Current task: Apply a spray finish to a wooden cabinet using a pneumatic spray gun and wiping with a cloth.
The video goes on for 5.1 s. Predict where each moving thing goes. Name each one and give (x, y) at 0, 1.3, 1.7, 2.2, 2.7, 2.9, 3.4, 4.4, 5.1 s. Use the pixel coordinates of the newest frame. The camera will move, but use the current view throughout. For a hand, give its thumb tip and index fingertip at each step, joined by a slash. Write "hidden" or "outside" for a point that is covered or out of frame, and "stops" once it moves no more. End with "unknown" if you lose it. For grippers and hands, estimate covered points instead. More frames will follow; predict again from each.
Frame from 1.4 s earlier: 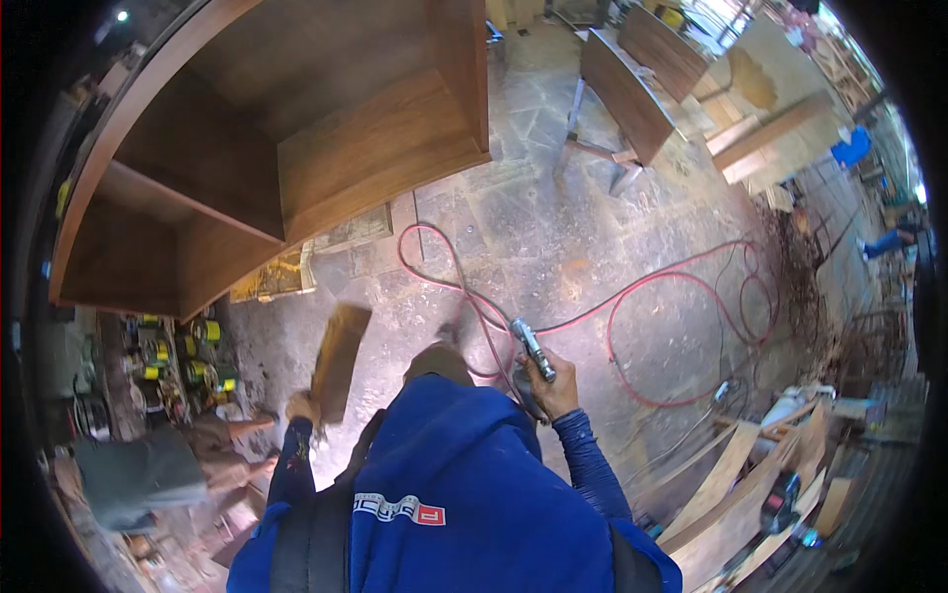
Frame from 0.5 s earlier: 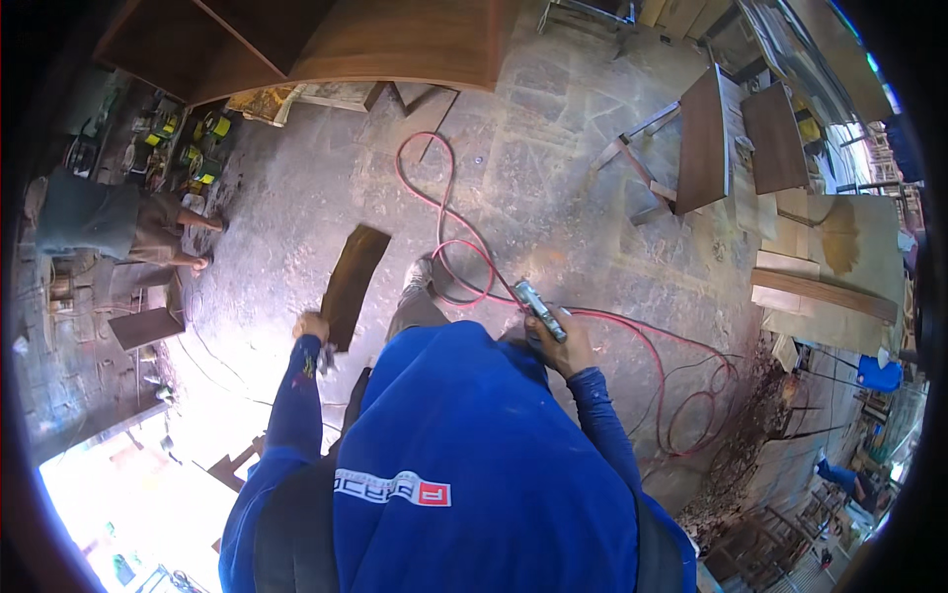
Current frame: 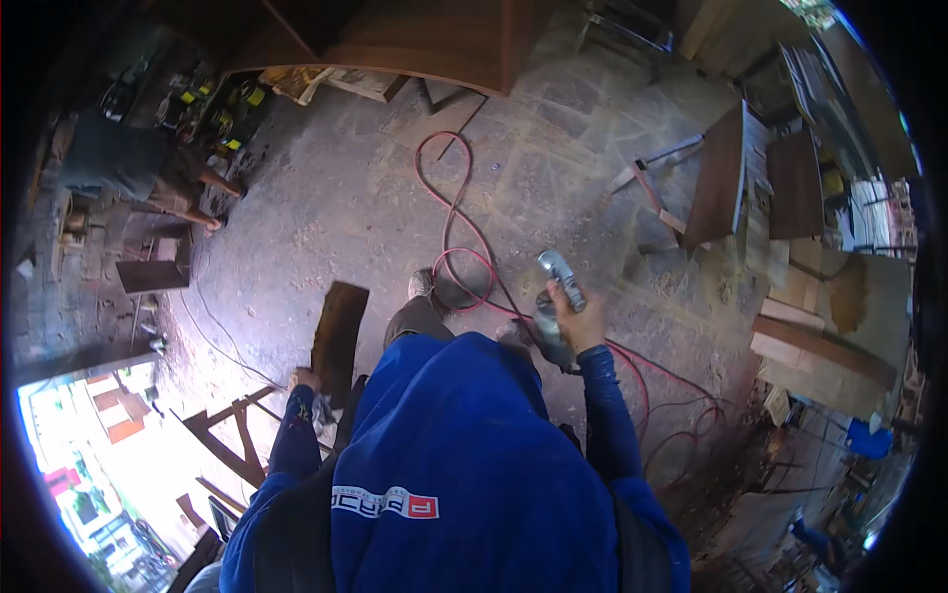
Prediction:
silver pneumatic spray gun: (558, 296) (485, 185) (430, 172) (460, 187) (333, 145) (347, 148) (316, 136) (280, 122) (239, 122)
stained cardboard piece: (338, 342) (459, 52) (452, 53) (447, 52) (381, 42) (374, 41) (364, 42) (328, 46) (308, 51)
crumpled white cloth: (323, 411) (380, 56) (368, 52) (365, 53) (317, 48) (309, 50) (297, 53) (257, 63) (257, 55)
red air hose: (496, 274) (438, 178) (457, 224) (419, 178) (358, 183) (358, 174) (329, 166) (295, 142) (265, 138)
left hand: (318, 370)/(312, 372) (421, 26)/(425, 20) (417, 22)/(423, 15) (412, 23)/(420, 16) (352, 17)/(358, 9) (345, 22)/(345, 12) (328, 23)/(336, 15) (284, 32)/(287, 27) (277, 31)/(285, 23)
right hand: (553, 286)/(558, 289) (484, 175)/(486, 189) (426, 166)/(434, 171) (454, 182)/(460, 193) (327, 144)/(337, 149) (339, 148)/(346, 147) (309, 136)/(316, 137) (273, 126)/(282, 123) (230, 126)/(241, 124)

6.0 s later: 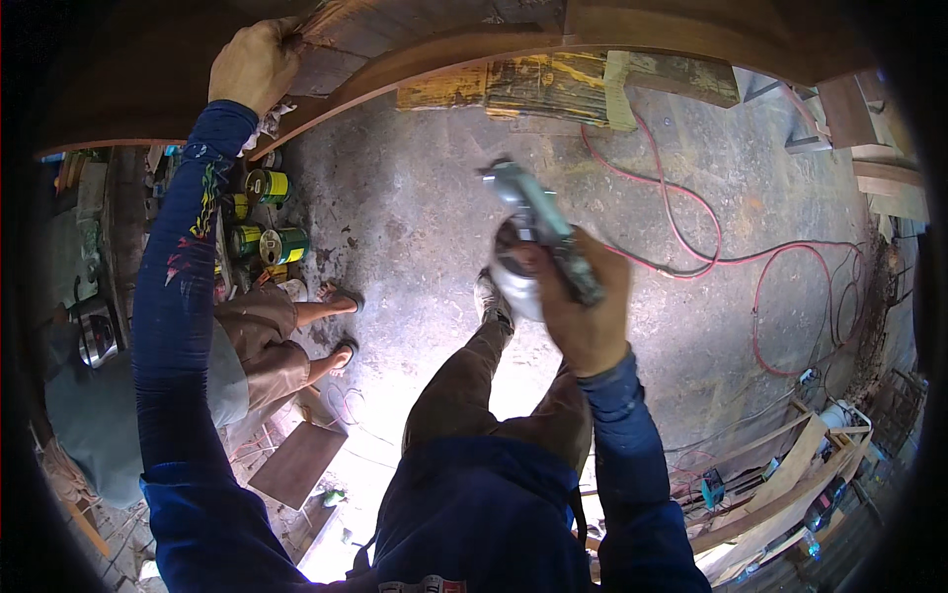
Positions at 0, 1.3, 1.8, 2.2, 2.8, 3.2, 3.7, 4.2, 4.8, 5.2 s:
silver pneumatic spray gun: (533, 237) (363, 246) (305, 260) (328, 270) (363, 268) (357, 265) (538, 272) (790, 311) (742, 370) (785, 350)
stained cardboard piece: (415, 27) (278, 93) (286, 93) (286, 93) (275, 92) (278, 79) (275, 260) (440, 434) (547, 209) (614, 169)
crumpled white cloth: (273, 122) (191, 211) (193, 218) (196, 217) (194, 214) (193, 215) (312, 392) (456, 521) (523, 315) (647, 156)
red air hose: (714, 261) (560, 283) (517, 283) (500, 295) (506, 303) (579, 314) (778, 319) (823, 333) (759, 293) (777, 292)
left hand: (286, 42)/(297, 19) (173, 163)/(176, 142) (176, 170)/(180, 148) (175, 173)/(176, 152) (174, 175)/(175, 153) (177, 173)/(176, 156) (278, 344)/(273, 340) (439, 485)/(432, 491) (543, 263)/(529, 235) (705, 82)/(667, 62)
right hand: (518, 257)/(534, 234) (350, 261)/(361, 246) (293, 278)/(304, 260) (316, 294)/(328, 265) (350, 289)/(365, 266) (351, 286)/(362, 261) (531, 300)/(547, 264) (780, 327)/(793, 303) (741, 376)/(740, 375) (785, 352)/(785, 344)

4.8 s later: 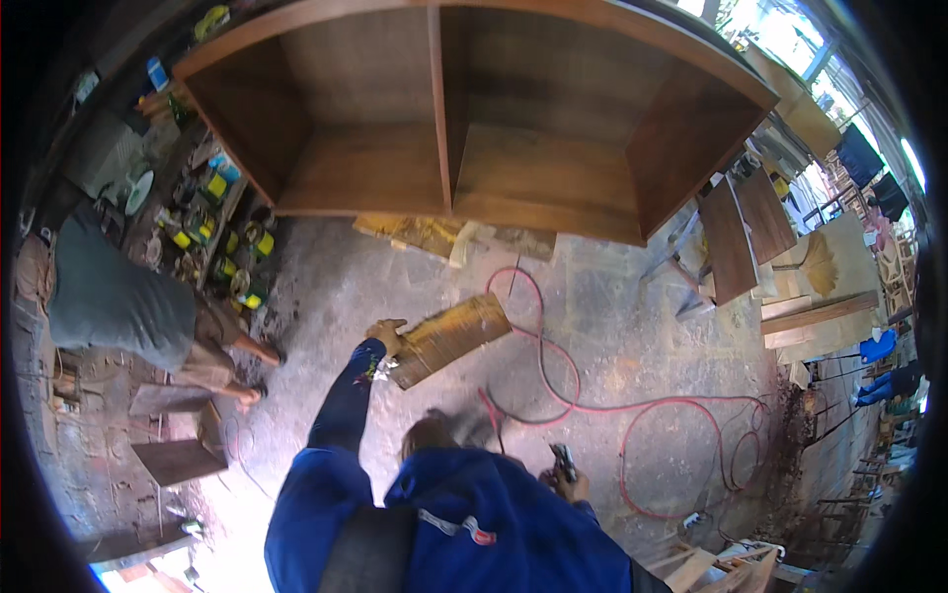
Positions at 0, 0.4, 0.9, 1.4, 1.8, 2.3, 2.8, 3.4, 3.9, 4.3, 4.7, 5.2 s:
silver pneumatic spray gun: (561, 467) (603, 451) (647, 396) (662, 385) (675, 395) (689, 382) (778, 232) (801, 231) (795, 223) (773, 215) (768, 226) (657, 201)
stained cardboard piece: (449, 339) (510, 325) stops
crumpled white cloth: (387, 368) (447, 267) (636, 142) (715, 127) (723, 119) (658, 223) (674, 271) (702, 266) (699, 262) (668, 279) (658, 270) (534, 281)
red air hose: (581, 406) (595, 404) (677, 398) (690, 399) (708, 400) (732, 399) (779, 381) (803, 356) (807, 343) (809, 345) (773, 368) (699, 378)
left hand: (408, 339)/(407, 322) (487, 235)/(477, 227) (656, 79)/(625, 52) (719, 74)/(716, 76) (728, 75)/(726, 75) (688, 193)/(686, 179) (700, 212)/(690, 227) (723, 217)/(715, 220) (717, 216)/(709, 218) (679, 225)/(672, 227) (687, 222)/(679, 222) (559, 223)/(561, 223)
right hand: (559, 470)/(561, 472) (603, 453)/(604, 447) (648, 395)/(649, 393) (662, 386)/(663, 381) (674, 397)/(673, 395) (695, 365)/(687, 371) (787, 237)/(769, 234) (804, 235)/(790, 233) (796, 232)/(785, 228) (778, 232)/(768, 222) (777, 240)/(761, 238) (655, 219)/(651, 213)

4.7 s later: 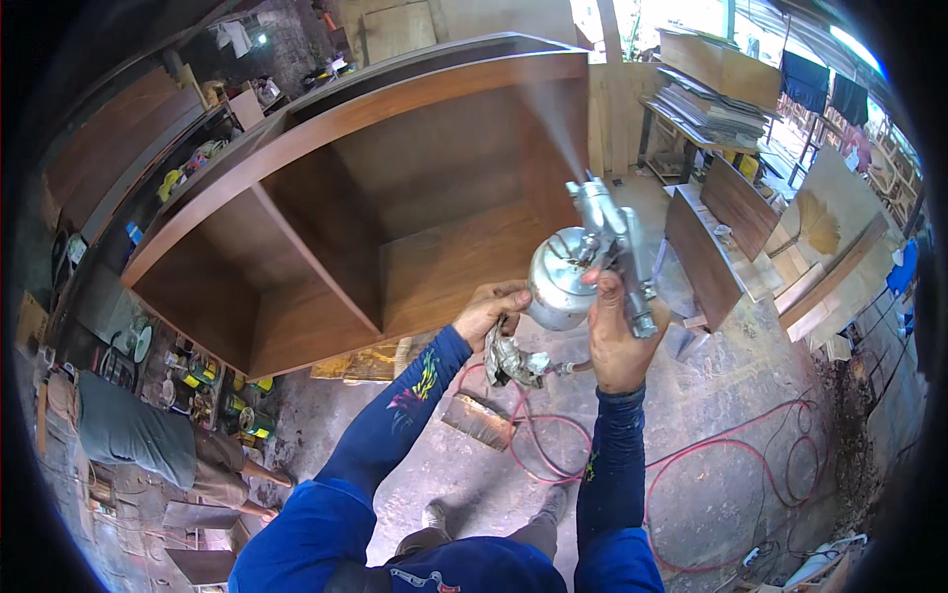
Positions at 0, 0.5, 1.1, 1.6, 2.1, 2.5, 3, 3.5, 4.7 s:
silver pneumatic spray gun: (590, 259) (376, 322) (430, 314) (338, 341) (268, 348) (312, 346) (311, 326) (269, 343) (232, 372)
crumpled white cloth: (512, 360) (377, 409) (424, 418) (381, 437) (314, 424) (330, 409) (344, 403) (305, 413) (276, 429)
red air hose: (655, 463) (477, 510) (560, 495) (473, 510) (329, 506) (339, 507) (349, 503) (305, 495) (252, 487)
left hand: (525, 293)/(534, 291) (379, 351)/(394, 346) (426, 352)/(437, 349) (372, 375)/(386, 368) (311, 366)/(324, 367) (333, 355)/(347, 350) (339, 346)/(355, 343) (305, 360)/(319, 356) (273, 383)/(288, 382)
right hand: (604, 275)/(594, 280) (370, 346)/(385, 334) (428, 348)/(449, 319) (345, 366)/(357, 342) (272, 368)/(279, 354) (302, 364)/(317, 357) (302, 347)/(318, 339) (263, 368)/(277, 357) (225, 390)/(239, 381)

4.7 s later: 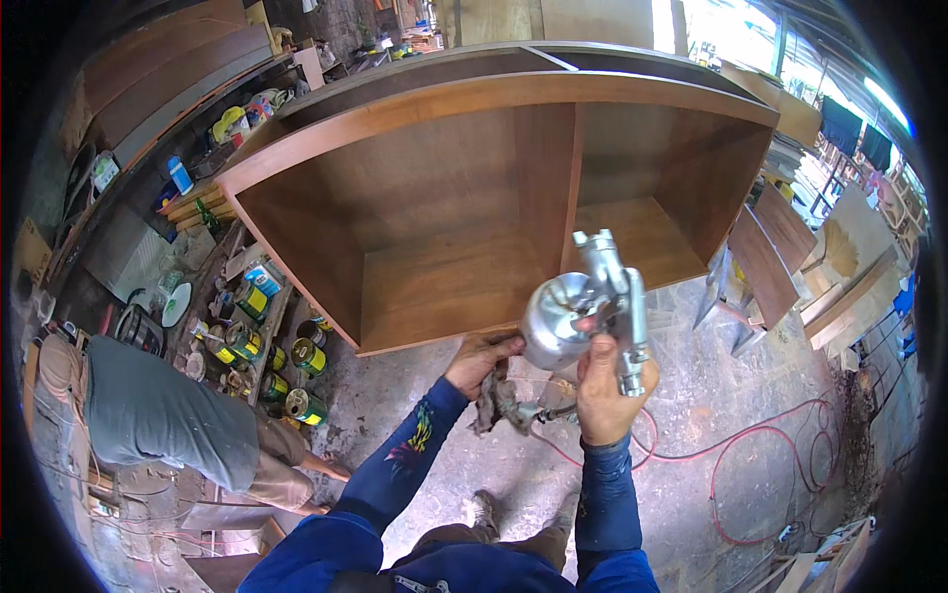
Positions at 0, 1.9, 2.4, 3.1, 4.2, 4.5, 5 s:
silver pneumatic spray gun: (591, 311) (310, 339) (327, 324) (314, 301) (674, 495) (642, 481) (585, 491)
crumpled white cloth: (504, 405) (424, 426) (438, 405) (418, 401) (506, 449) stops
brown wooden cabinet: (504, 193) (504, 193) (504, 193) (504, 193) (504, 193) (504, 193) (478, 233)
red air hose: (655, 454) (426, 506) (405, 517) (484, 517) (650, 435) (624, 418) (623, 422)
left hand: (516, 342)/(521, 343) (352, 374)/(365, 371) (373, 355)/(385, 359) (367, 344)/(375, 351) (323, 218)/(302, 203) (277, 115)/(277, 136) (276, 117)/(283, 125)
right hand: (577, 336)/(587, 325) (308, 369)/(328, 342) (316, 349)/(347, 331) (302, 325)/(320, 303) (659, 469)/(661, 471) (554, 443)/(556, 447) (583, 492)/(583, 497)

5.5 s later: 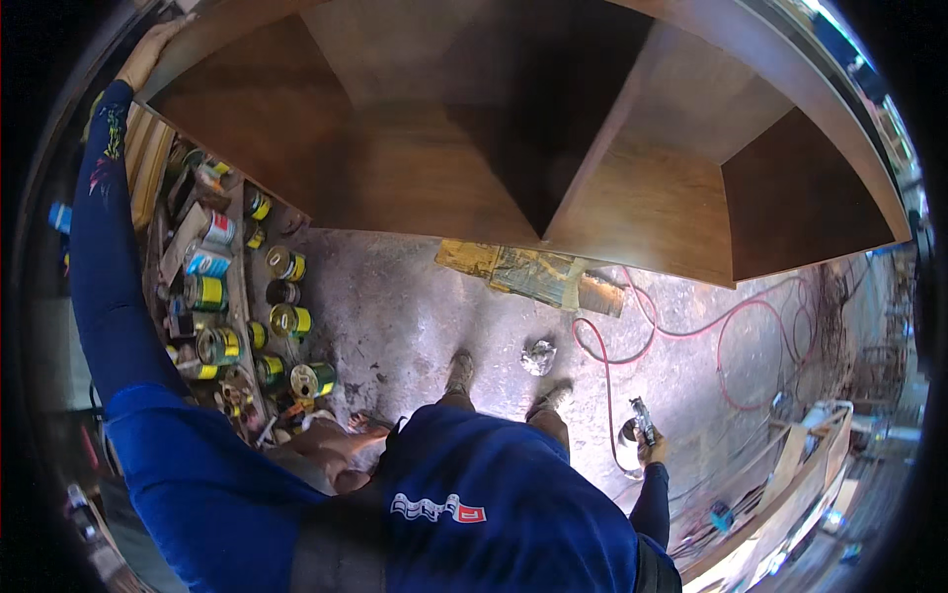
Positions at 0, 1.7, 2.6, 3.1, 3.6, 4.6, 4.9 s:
silver pneumatic spray gun: (638, 430) (676, 444) (688, 456) (709, 449) (679, 462) (654, 466) (652, 464)
brown wooden cabinet: (518, 126) (675, 198) (733, 314) (672, 174) (698, 185) (680, 321) (747, 318)
red air hose: (656, 329) (713, 374) (720, 396) (743, 394) (720, 376) (726, 396) (730, 383)
left hand: (173, 25)/(187, 14) (893, 443)/(874, 414) unknown
right hand: (635, 430)/(642, 425) (676, 455)/(679, 448) (688, 456)/(691, 448) (709, 455)/(711, 445) (681, 466)/(684, 460) (649, 480)/(649, 464) (642, 475)/(643, 459)

